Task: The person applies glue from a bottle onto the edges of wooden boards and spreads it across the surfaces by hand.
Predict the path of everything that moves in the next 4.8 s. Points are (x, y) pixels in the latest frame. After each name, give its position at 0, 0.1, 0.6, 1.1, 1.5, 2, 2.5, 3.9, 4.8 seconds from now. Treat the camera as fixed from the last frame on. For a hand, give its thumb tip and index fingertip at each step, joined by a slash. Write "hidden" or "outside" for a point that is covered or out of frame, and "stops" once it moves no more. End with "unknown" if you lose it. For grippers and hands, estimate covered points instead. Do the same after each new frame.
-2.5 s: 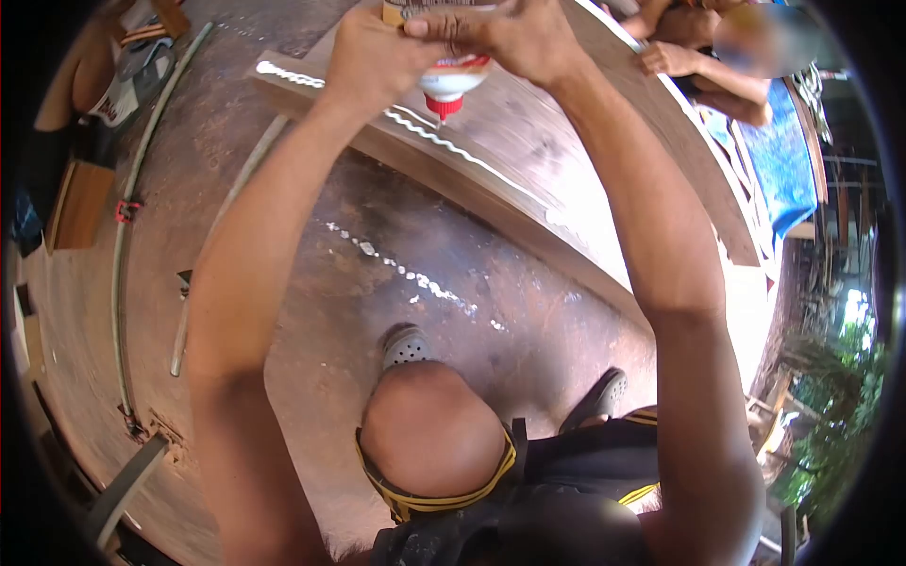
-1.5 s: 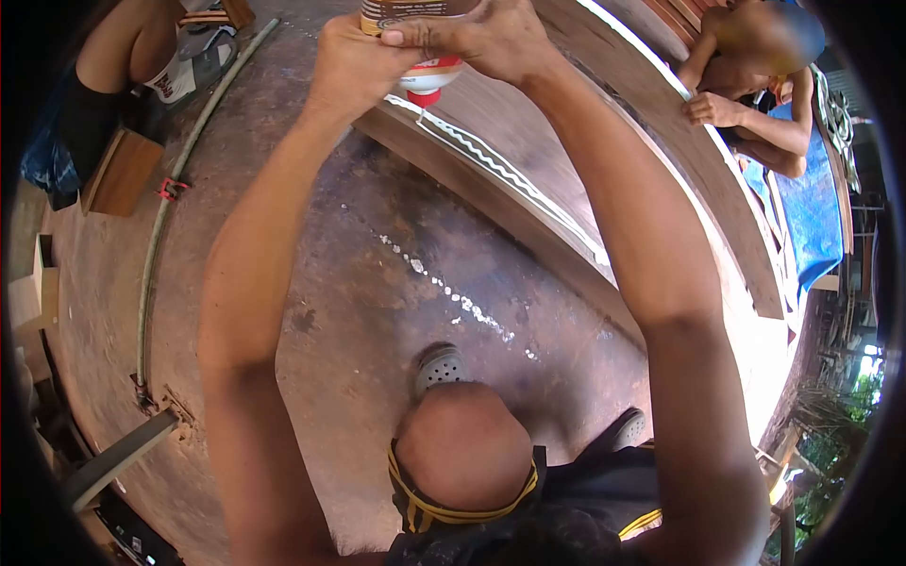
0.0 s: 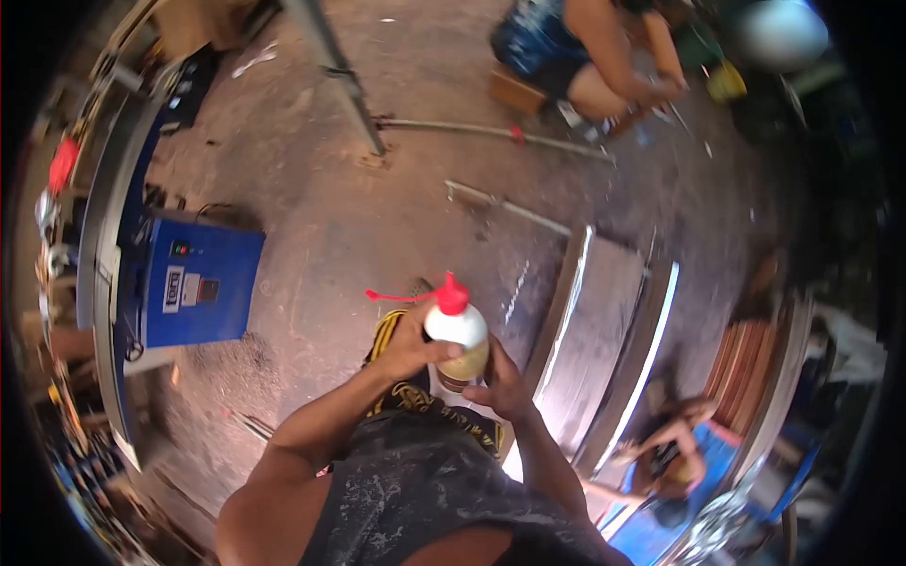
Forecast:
white glue bottle with red cap: (457, 341) (400, 305) (190, 175) (144, 79) (160, 23) outside outside outside hidden
left hand: (462, 352)/(465, 309) (428, 334)/(433, 273) (172, 171)/(177, 165) (109, 92)/(107, 90) (141, 30)/(140, 27) outside outside outside outside
right hand: (463, 392)/(471, 333) (417, 370)/(422, 312) (212, 226)/(227, 173) (150, 92)/(162, 74) (162, 40)/(181, 24) outside outside outside (201, 26)/(197, 32)

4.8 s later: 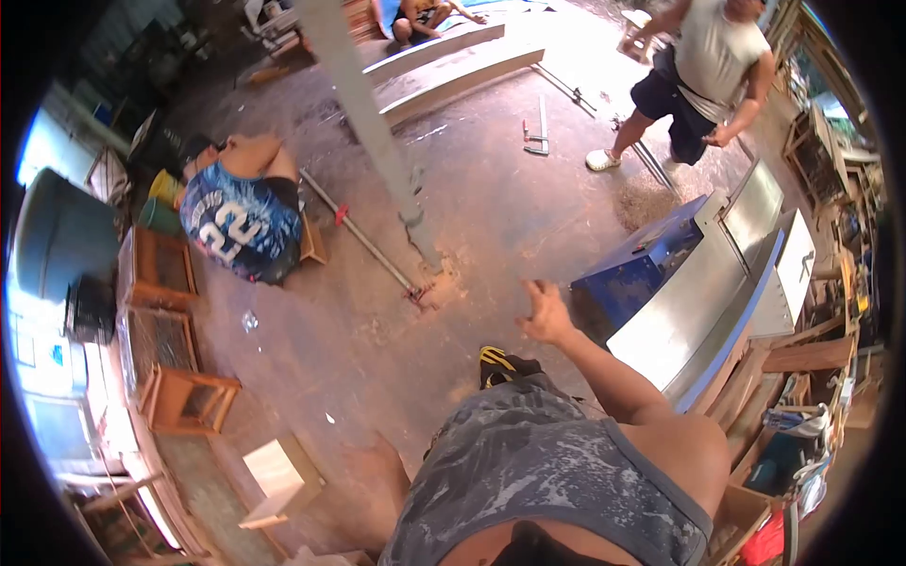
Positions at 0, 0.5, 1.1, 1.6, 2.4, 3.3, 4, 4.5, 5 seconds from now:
left hand: (368, 421)/(331, 423) (415, 279)/(382, 271) (449, 244)/(442, 247) (444, 151)/(439, 156) (437, 56)/(432, 61) (485, 86)/(484, 87) stops
right hand: (514, 327)/(518, 284) (571, 248)/(579, 224) (541, 121)/(549, 111) (554, 118)/(558, 113) (554, 73)/(558, 74) (546, 79)/(540, 70) (539, 83)/(534, 74) (534, 80)/(531, 72) (546, 81)/(539, 73)

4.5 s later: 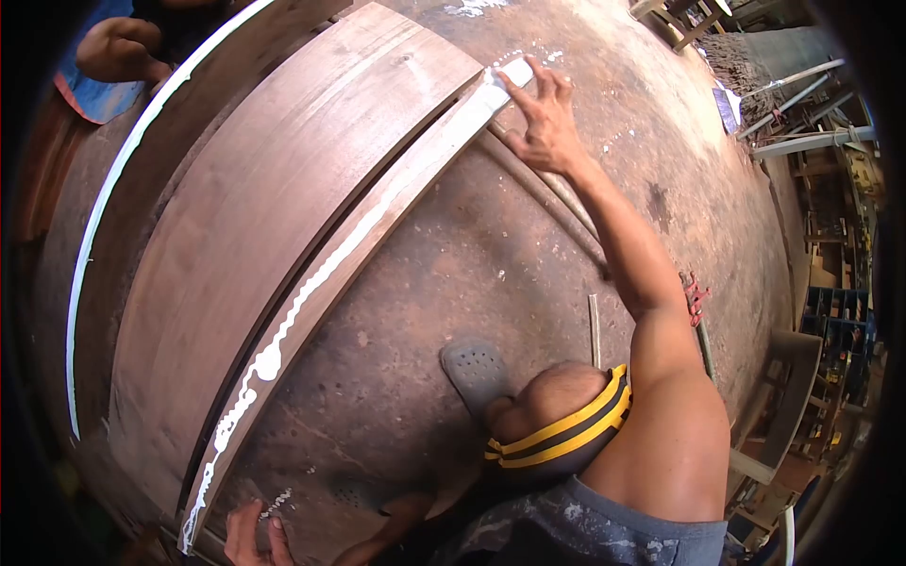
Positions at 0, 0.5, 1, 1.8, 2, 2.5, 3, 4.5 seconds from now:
left hand: (272, 517)/(261, 500) (276, 513)/(266, 496) (278, 515)/(268, 498) (281, 526)/(269, 506) (282, 539)/(271, 517) (285, 544)/(273, 527) (285, 550)/(272, 535) (277, 549)/(265, 532)
right hand: (506, 131)/(491, 80) (550, 115)/(518, 70) (558, 93)/(521, 52) (489, 119)/(487, 83) (510, 98)/(514, 64) (446, 189)/(434, 127) (464, 198)/(472, 131) (386, 245)/(390, 161)

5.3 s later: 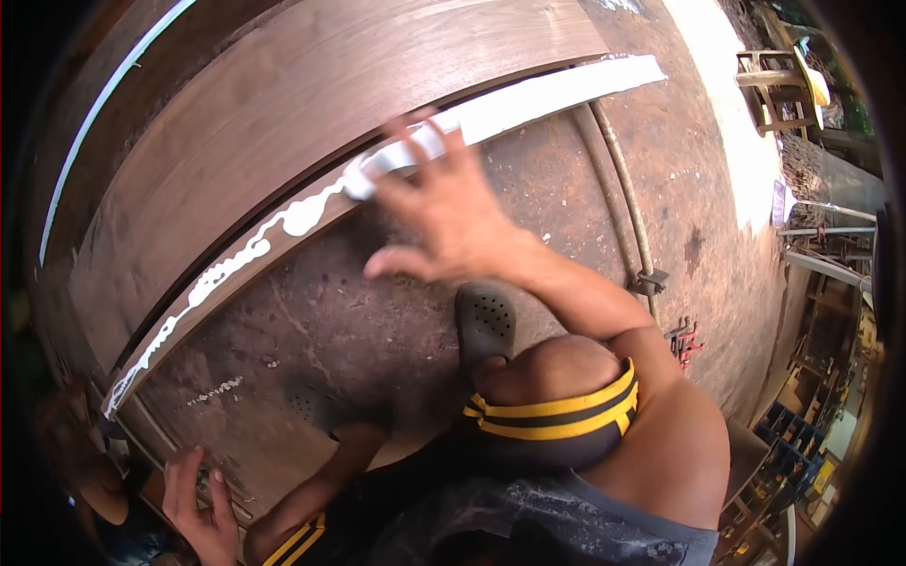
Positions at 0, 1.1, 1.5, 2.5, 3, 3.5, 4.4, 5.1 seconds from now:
left hand: (212, 473)/(199, 448) (152, 415)/(144, 402) (136, 422)/(126, 413) (139, 431)/(129, 417) (131, 442)/(116, 431) (126, 441)/(109, 429) (106, 431)/(92, 420) (101, 439)/(90, 428)
right hand: (381, 254)/(384, 153) (311, 284)/(316, 179) (336, 253)/(382, 168) (433, 240)/(413, 175) (373, 251)/(371, 153) (229, 352)/(195, 279) (194, 385)/(164, 349) (230, 348)/(197, 285)

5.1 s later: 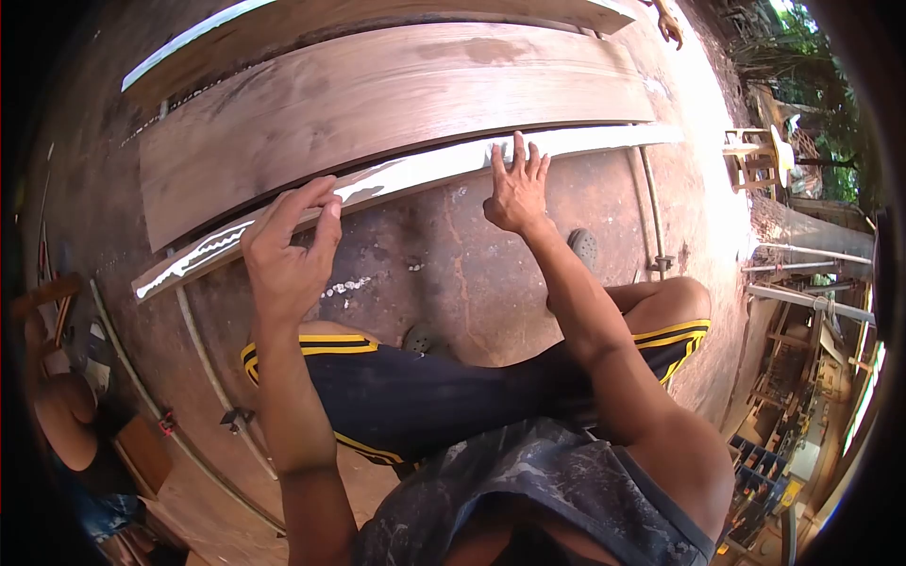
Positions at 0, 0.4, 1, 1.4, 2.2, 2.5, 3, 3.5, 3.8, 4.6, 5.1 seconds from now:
left hand: (330, 206)/(327, 179) (293, 202)/(286, 182) (257, 182)/(247, 168) (251, 189)/(240, 176) (254, 137)/(232, 116) (295, 194)/(290, 168) (142, 249)/(138, 235) (92, 257)/(87, 241) (88, 259)/(85, 242) (70, 268)/(68, 253) (85, 261)/(82, 247)
right hand: (489, 197)/(490, 142) (350, 238)/(331, 183) (432, 219)/(435, 163) (345, 255)/(334, 195) (402, 229)/(411, 157) (369, 249)/(360, 185) (328, 261)/(310, 213) (276, 280)/(261, 225) (311, 264)/(305, 210) (249, 297)/(232, 242) (277, 258)/(249, 210)

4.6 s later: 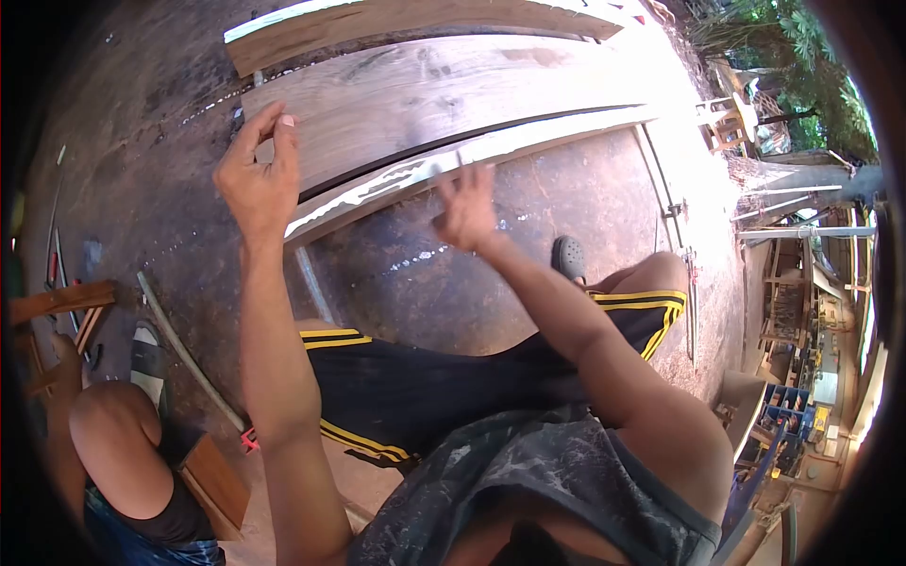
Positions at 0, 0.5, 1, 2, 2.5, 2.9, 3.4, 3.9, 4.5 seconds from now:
left hand: (285, 120)/(279, 106) (297, 127)/(290, 114) (319, 114)/(313, 102) (280, 123)/(272, 111) (296, 116)/(289, 103) (274, 122)/(266, 110) (235, 147)/(226, 135) (213, 164)/(205, 150) (221, 162)/(212, 147)
right hand: (445, 213)/(434, 162) (468, 181)/(443, 140) (531, 151)/(532, 111) (408, 188)/(390, 151) (460, 173)/(452, 129) (377, 234)/(356, 189) (342, 262)/(316, 213) (310, 272)/(286, 225) (281, 267)/(266, 215)

